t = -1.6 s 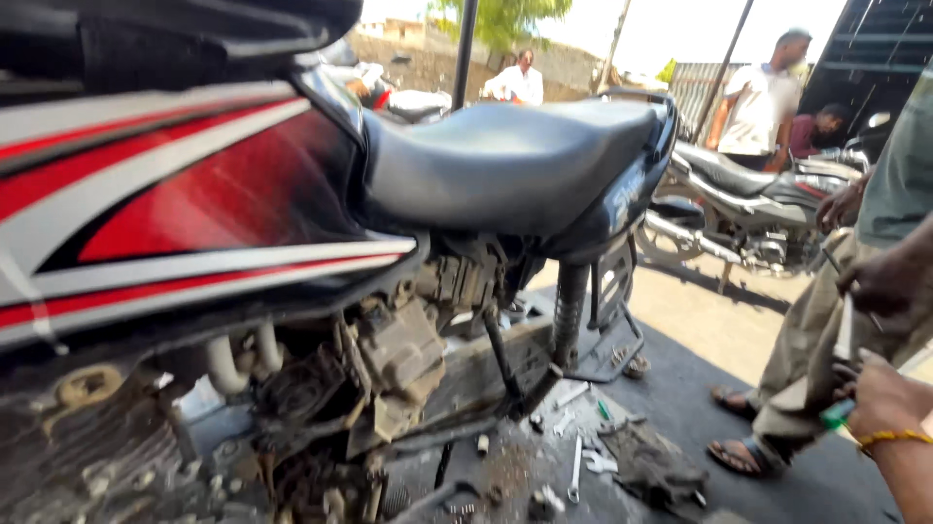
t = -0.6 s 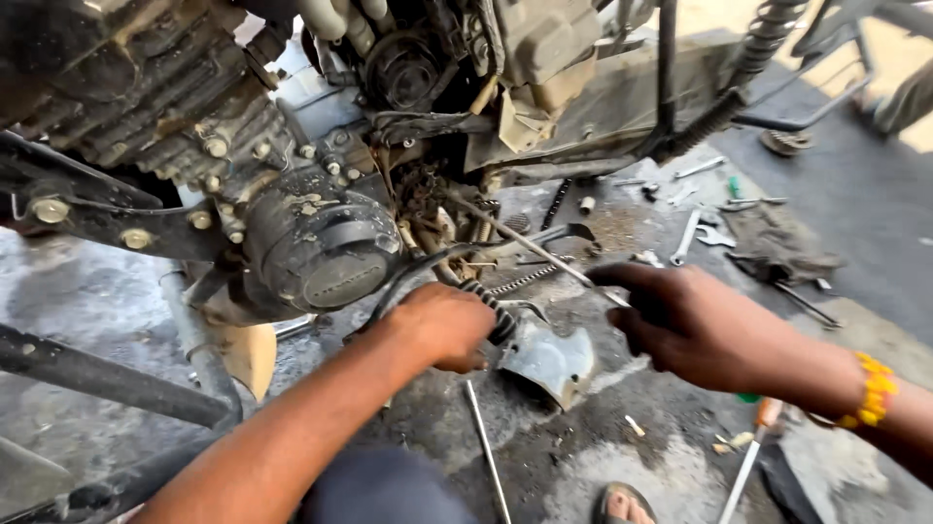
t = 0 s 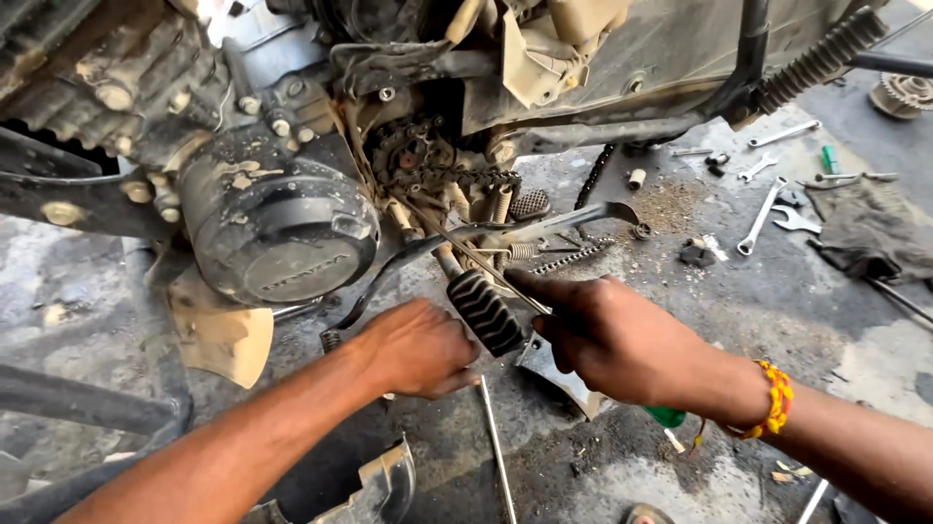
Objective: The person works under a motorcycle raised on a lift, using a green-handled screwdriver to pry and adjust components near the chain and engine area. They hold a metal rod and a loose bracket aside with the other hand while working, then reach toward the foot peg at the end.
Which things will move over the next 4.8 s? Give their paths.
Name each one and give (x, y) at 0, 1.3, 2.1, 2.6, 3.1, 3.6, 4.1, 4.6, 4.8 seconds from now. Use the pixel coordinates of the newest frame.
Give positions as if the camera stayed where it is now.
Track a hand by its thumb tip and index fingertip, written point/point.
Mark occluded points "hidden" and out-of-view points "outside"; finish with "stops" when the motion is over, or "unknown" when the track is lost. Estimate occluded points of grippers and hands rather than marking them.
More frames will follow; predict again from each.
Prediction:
long green-handled screwdriver: (528, 300) (528, 320) (525, 311) (587, 303) (581, 294) (576, 300) (588, 284) (592, 282) (599, 283)
left hand: (470, 380)/(425, 366) (448, 371)/(429, 344) (441, 373)/(424, 350) (437, 377)/(422, 352) (430, 385)/(422, 353) stops
right hand: (545, 331)/(503, 265) (530, 339)/(493, 286) (529, 341)/(495, 290) (593, 344)/(581, 292) (585, 323)/(571, 272) (586, 325)/(572, 271) (590, 315)/(573, 266) stops

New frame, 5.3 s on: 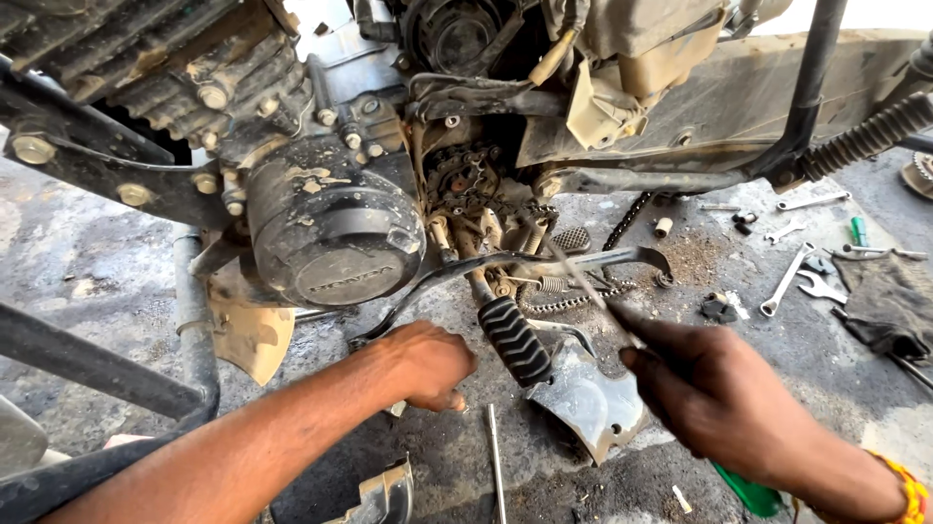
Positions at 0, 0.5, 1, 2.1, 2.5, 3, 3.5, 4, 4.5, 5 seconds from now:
long green-handled screwdriver: (630, 341) (630, 325) (629, 332) (601, 337) (611, 349) (611, 344) (625, 338) (619, 339) (634, 337) (639, 355)
right hand: (623, 364)/(604, 317) (631, 353)/(616, 295) (630, 365)/(611, 309) (605, 369)/(591, 313) (621, 392)/(612, 337) (615, 373)/(601, 322) (628, 370)/(614, 313) (625, 378)/(610, 322) (641, 361)/(610, 318) (649, 387)/(622, 334)

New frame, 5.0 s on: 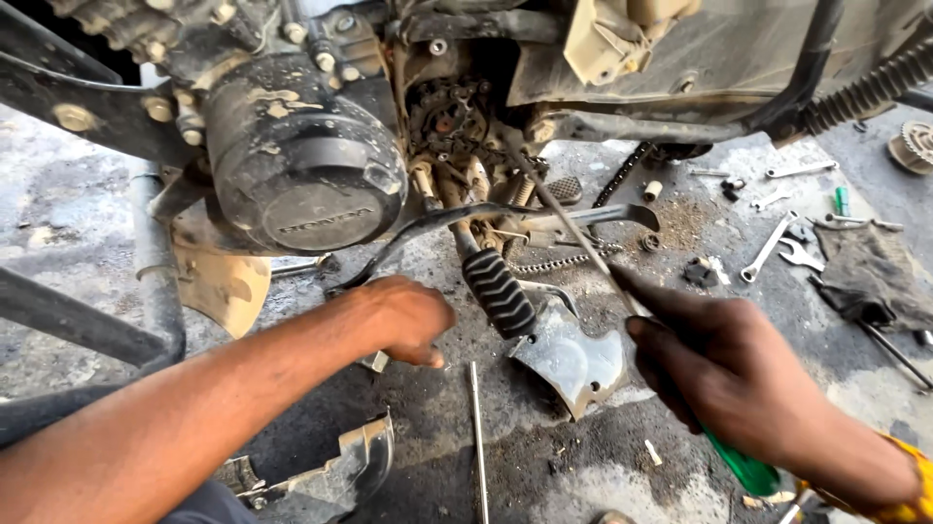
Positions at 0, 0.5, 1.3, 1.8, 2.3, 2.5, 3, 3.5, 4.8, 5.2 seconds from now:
long green-handled screwdriver: (628, 306) (621, 309) (607, 293) (596, 306) (592, 302) (589, 303) (588, 312) (589, 297) stops
right hand: (637, 338)/(612, 285) (621, 334)/(606, 297) (601, 325)/(590, 270) (593, 342)/(584, 291) (588, 330)/(581, 275) (585, 332)/(576, 277) (586, 334)/(575, 284) (588, 327)/(577, 276) (581, 322)/(571, 267) (586, 318)/(575, 267)

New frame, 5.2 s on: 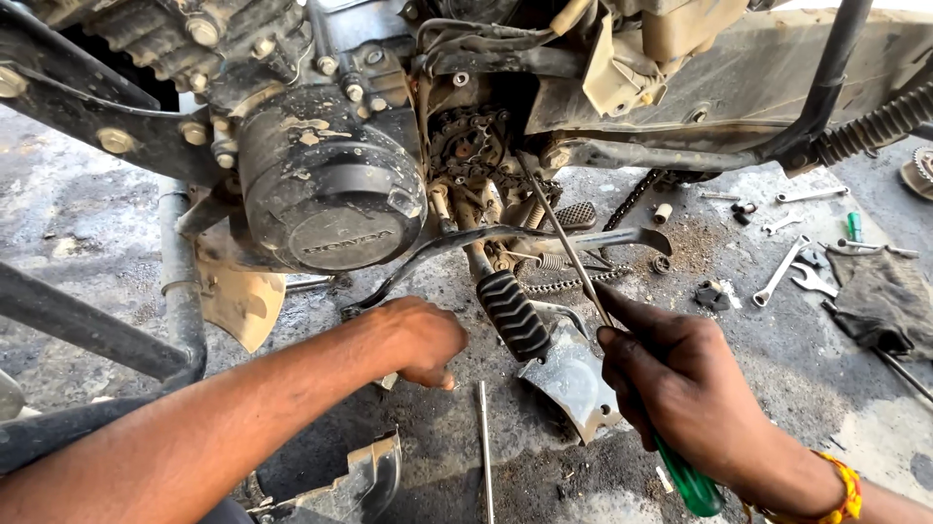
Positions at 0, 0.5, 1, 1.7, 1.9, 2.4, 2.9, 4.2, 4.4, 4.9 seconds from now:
long green-handled screwdriver: (604, 314) (597, 323) (605, 311) (558, 301) (566, 310) (564, 340) (623, 371) (655, 413) (658, 375) (649, 376)
right hand: (602, 342)/(591, 290) (600, 350)/(584, 301) (608, 341)/(592, 290) (553, 311)/(531, 297) (556, 315)/(526, 315) (563, 360)/(550, 319) (622, 398)/(615, 354) (655, 424)/(640, 417) (664, 402)/(648, 384) (660, 407)/(647, 389)

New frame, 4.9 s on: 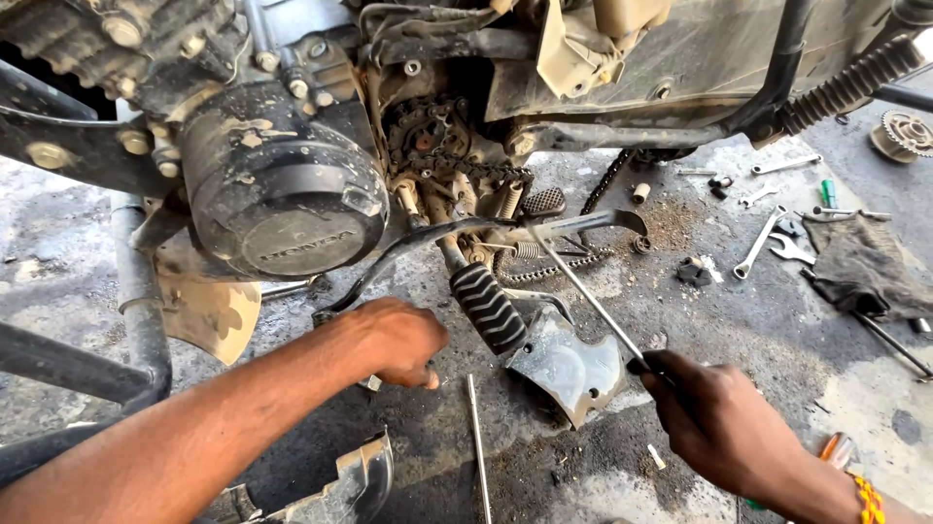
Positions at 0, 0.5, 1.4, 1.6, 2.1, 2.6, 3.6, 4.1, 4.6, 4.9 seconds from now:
long green-handled screwdriver: (636, 354) (640, 355) (553, 297) (539, 293) (533, 289) (531, 291) (539, 295) (543, 303) (533, 298) (538, 283)
left hand: (431, 394)/(413, 357) (432, 392)/(418, 354) (425, 397)/(407, 362) (427, 402)/(414, 363) (421, 407)/(402, 370) (424, 404)/(410, 364) (424, 402)/(406, 365) (423, 405)/(397, 375) (425, 404)/(404, 371) (419, 404)/(394, 371)
right hand: (647, 385)/(635, 367) (650, 390)/(639, 368) (571, 325)/(535, 268) (558, 318)/(526, 267) (549, 311)/(525, 282) (544, 308)/(520, 276) (536, 306)/(510, 272) (542, 317)/(519, 273) (531, 309)/(508, 276) (547, 307)/(519, 266)

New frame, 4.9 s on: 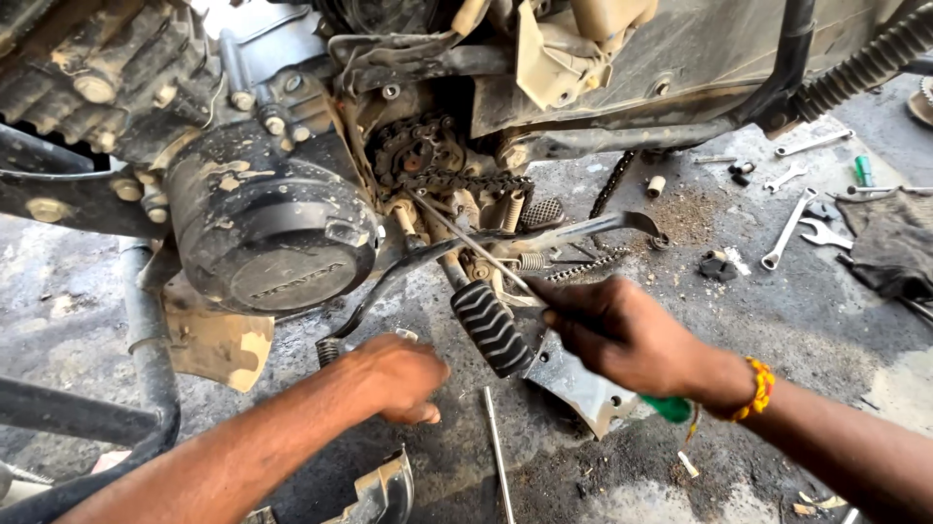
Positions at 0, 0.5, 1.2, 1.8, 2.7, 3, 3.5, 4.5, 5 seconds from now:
long green-handled screwdriver: (539, 300) (533, 292) (527, 292) (521, 309) (524, 320) (522, 323) (525, 323) (515, 329) (482, 334)
left hand: (430, 426)/(404, 392) (434, 424)/(420, 383) (434, 426)/(414, 388) (434, 427)/(418, 387) (439, 418)/(423, 384) (441, 421)/(422, 384) (438, 423)/(425, 385) (440, 424)/(428, 383) (439, 428)/(422, 397)
right hand: (550, 325)/(520, 282) (540, 323)/(524, 302) (565, 331)/(524, 277) (557, 348)/(520, 290) (545, 356)/(511, 296) (545, 358)/(515, 323) (536, 351)/(508, 327) (527, 367)/(499, 320) (497, 377)/(473, 324)

